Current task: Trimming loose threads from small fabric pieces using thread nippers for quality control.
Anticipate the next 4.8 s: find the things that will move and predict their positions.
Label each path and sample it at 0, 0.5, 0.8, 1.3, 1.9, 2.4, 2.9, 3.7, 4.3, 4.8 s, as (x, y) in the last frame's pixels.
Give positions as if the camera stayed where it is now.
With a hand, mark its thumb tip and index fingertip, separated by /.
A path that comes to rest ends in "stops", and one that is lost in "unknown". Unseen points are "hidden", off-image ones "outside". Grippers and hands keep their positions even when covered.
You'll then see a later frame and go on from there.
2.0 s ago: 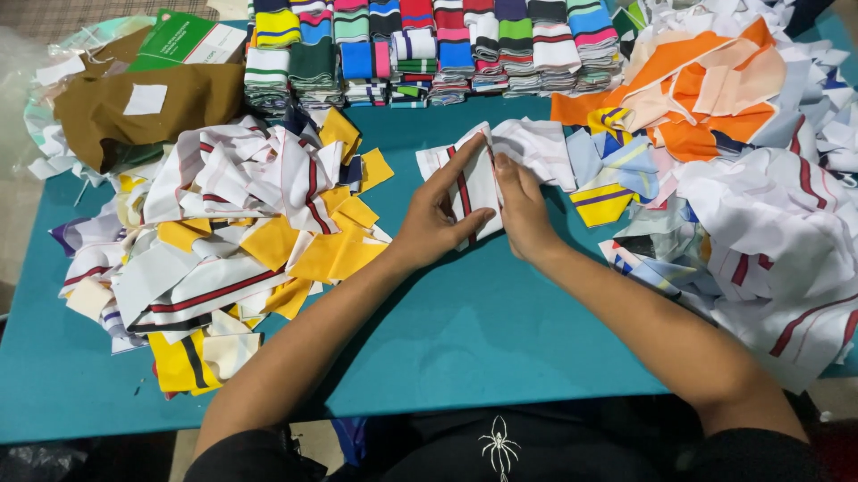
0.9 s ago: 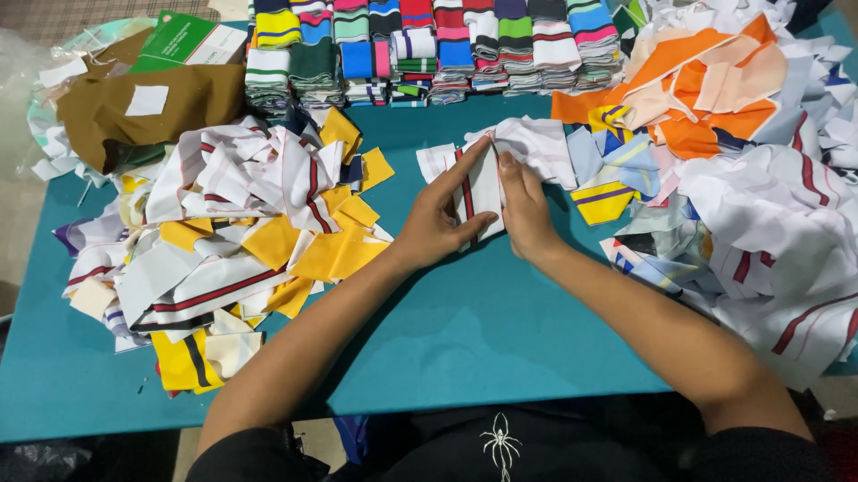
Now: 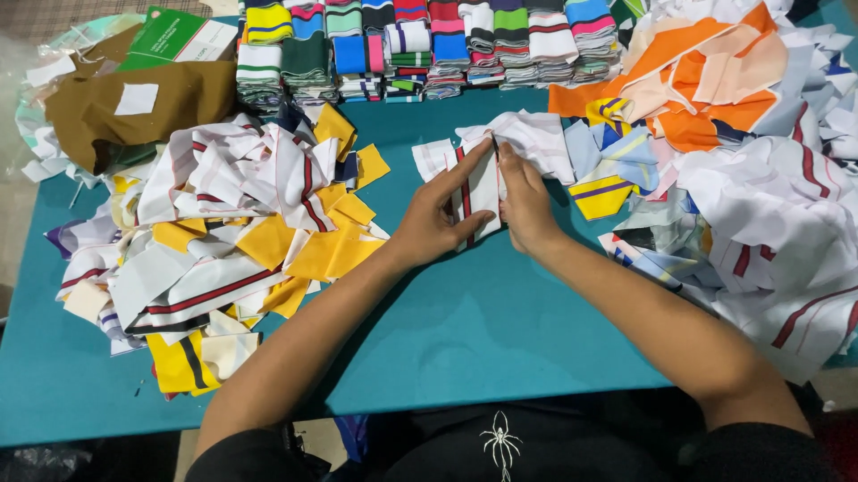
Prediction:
thread nippers with white-wrapped handle: (500, 166) (503, 164) (504, 164) (497, 159) (569, 14) (570, 28) (565, 33) (523, 79) (503, 108) (502, 113)
narrow white fabric strip with red stripe: (475, 191) (475, 191) (476, 191) (442, 155) (490, 94) (428, 113) (465, 110) (437, 158) (208, 88) (198, 146)
left hand: (491, 214)/(485, 142) (491, 214)/(487, 145) (495, 215)/(491, 145) (445, 128)/(417, 64) (482, 166)/(473, 165) (439, 72)/(456, 56) (475, 118)/(474, 64) (450, 156)/(451, 120) outside/(119, 7) outside/(85, 55)
right hand: (505, 159)/(498, 147) (507, 147)/(489, 143) (501, 146)/(482, 151) (466, 193)/(466, 162) (530, 6)/outside (531, 21)/(532, 36) (508, 38)/(528, 46) (486, 112)/(497, 107) (477, 130)/(483, 116) (476, 132)/(482, 114)

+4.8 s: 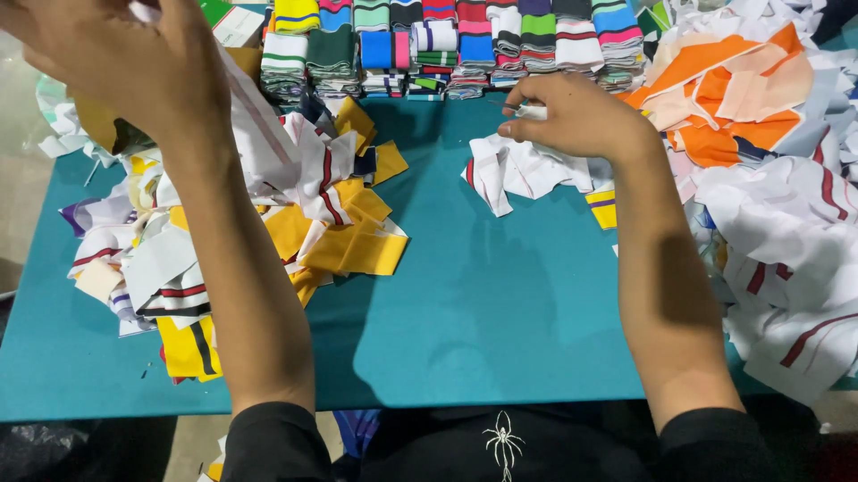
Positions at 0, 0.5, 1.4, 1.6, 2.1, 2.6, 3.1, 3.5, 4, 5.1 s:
thread nippers with white-wrapped handle: (531, 112) (488, 122) (638, 14) (614, 30) (598, 24) (569, 56) (601, 61) (544, 58) (503, 100) (489, 89)
narrow white fabric strip with red stripe: (255, 118) (265, 153) stops
wide white fabric piece with red stripes: (523, 166) (501, 166) (520, 114) (515, 178) (492, 113) (494, 116) (562, 160) (501, 111) (470, 116) (467, 116)
left hand: outside/(127, 24) (414, 128)/(381, 155) (501, 168)/(482, 170) (515, 145)/(492, 192) (488, 72)/(498, 61) (477, 50)/(496, 70) (552, 122)/(560, 116) (506, 58)/(510, 84) (481, 53)/(461, 93) (465, 37)/(434, 99)
right hand: (504, 130)/(509, 113) (468, 143)/(478, 142) outside/(610, 17) (572, 14)/(567, 18) (570, 26)/(563, 40) (509, 71)/(523, 70) outside/(569, 7) (515, 83)/(507, 41) (532, 75)/(533, 56) (496, 86)/(507, 106)

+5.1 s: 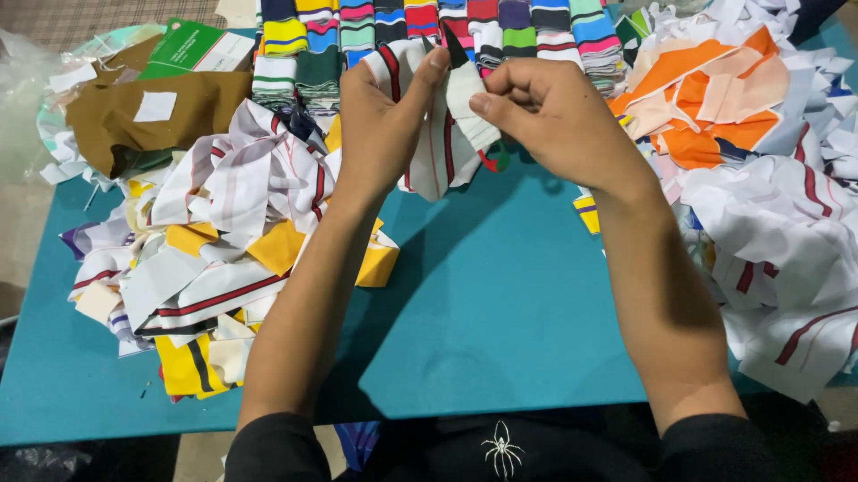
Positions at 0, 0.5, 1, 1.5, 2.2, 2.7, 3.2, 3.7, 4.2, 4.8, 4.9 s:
thread nippers with white-wrapped handle: (469, 100) (482, 88) (475, 102) (482, 105) (516, 71) (542, 58) (526, 66) (519, 87) (499, 166) (513, 155) (514, 152)
wide white fabric piece with red stripes: (432, 131) (449, 131) (449, 139) (448, 137) (448, 105) (476, 155) (456, 154) (456, 123) (461, 144) stops
left hand: (442, 52)/(416, 112) (469, 68)/(433, 112) (449, 93)/(444, 104) (452, 95)/(456, 92) (463, 90)/outside (490, 155)/(470, 68) (459, 136)/(444, 64) (418, 87)/(439, 60) (462, 164)/(462, 117) (456, 154)/(455, 104) (456, 161)/(455, 101)
right hand: (476, 97)/(488, 116) (495, 103)/(506, 97) (483, 137)/(491, 106) (481, 131)/(498, 107) (507, 69)/(526, 83) (531, 46)/(528, 55) (532, 34)/(491, 66) (523, 65)/(491, 91) (472, 177)/(478, 165) (484, 155)/(498, 160) (485, 155)/(499, 169)

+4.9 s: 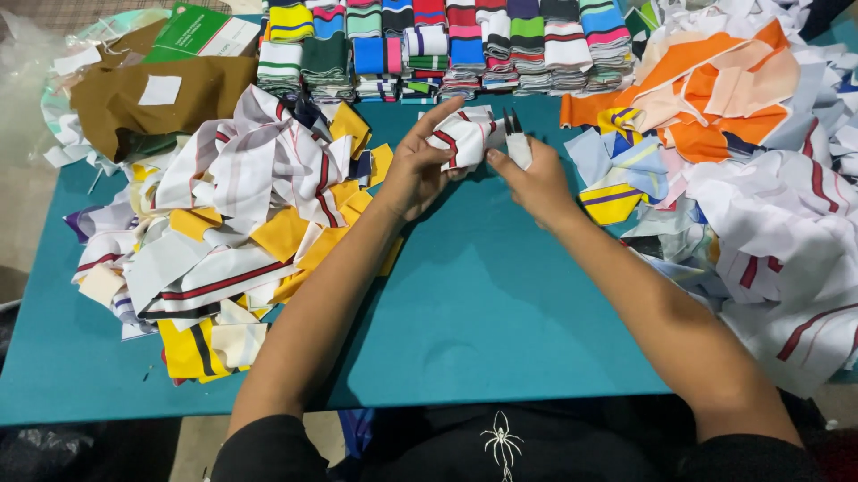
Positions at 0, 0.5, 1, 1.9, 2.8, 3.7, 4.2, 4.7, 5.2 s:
thread nippers with white-wrapped handle: (517, 147) (537, 137) (534, 138) (486, 170) (492, 170) stops
left hand: (459, 156)/(460, 95) (461, 138)/(463, 112) (456, 139)/(475, 123) (455, 135)/(433, 89) (477, 151)/(457, 102) (471, 147)/(445, 96) stops
right hand: (488, 150)/(502, 164) (505, 140)/(520, 154) (500, 143)/(509, 155) (492, 156)/(482, 186) (497, 149)/(482, 183) (494, 153)/(485, 178) stops

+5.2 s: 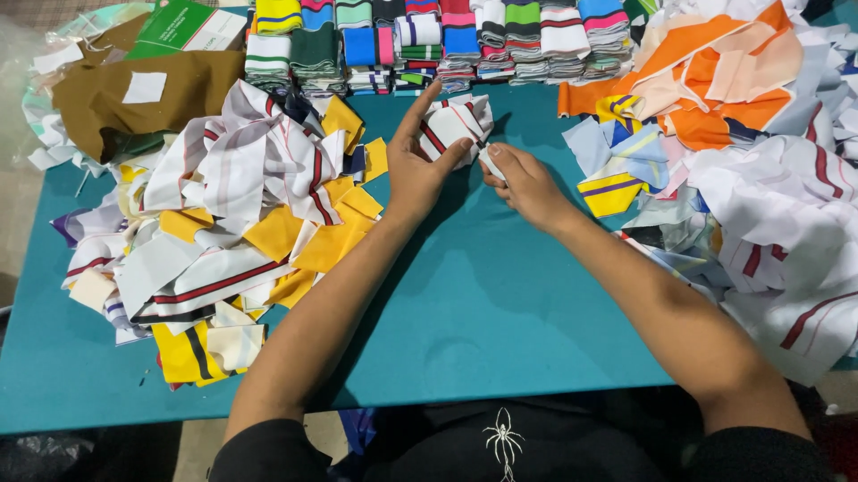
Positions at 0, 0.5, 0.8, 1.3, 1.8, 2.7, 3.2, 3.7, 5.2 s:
left hand: (468, 139)/(435, 85) (478, 148)/(443, 85) (478, 148)/(442, 84) (477, 147)/(441, 83) (485, 154)/(450, 86) (486, 156)/(445, 80) (464, 137)/(436, 83) (483, 151)/(444, 82) (492, 164)/(454, 87)
right hand: (489, 146)/(485, 174) (491, 144)/(481, 169) (492, 143)/(482, 168) (491, 145)/(487, 172) (494, 144)/(485, 165) (493, 144)/(487, 167) (492, 142)/(485, 170) (498, 139)/(480, 151) (501, 140)/(482, 152)

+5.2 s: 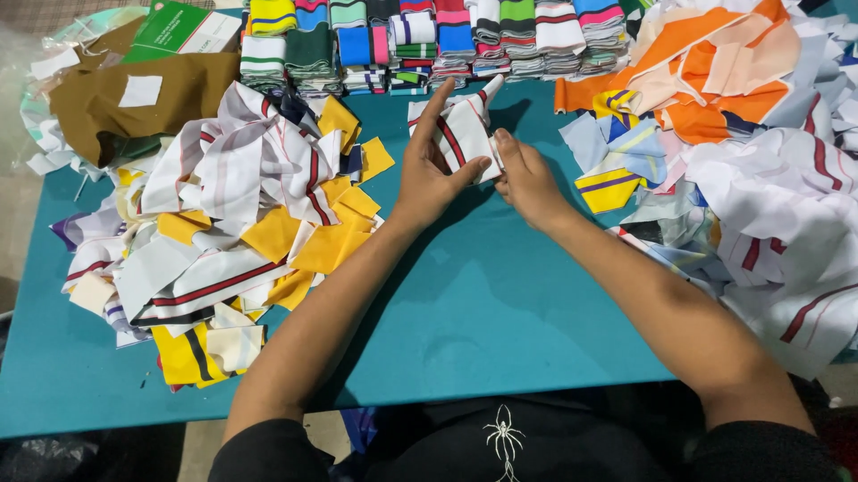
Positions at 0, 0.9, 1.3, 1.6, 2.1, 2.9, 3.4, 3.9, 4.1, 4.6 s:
left hand: (489, 161)/(449, 84) (491, 162)/(459, 88) (470, 141)/(440, 86) (480, 150)/(442, 83) (482, 152)/(441, 81) (488, 160)/(452, 84) (488, 160)/(453, 85) (495, 168)/(463, 88) stops
right hand: (498, 137)/(480, 149) (499, 136)/(484, 147) (494, 133)/(484, 167) (498, 134)/(483, 156) (498, 134)/(487, 158) (501, 133)/(488, 143) (500, 134)/(486, 148) (508, 127)/(496, 138) stops

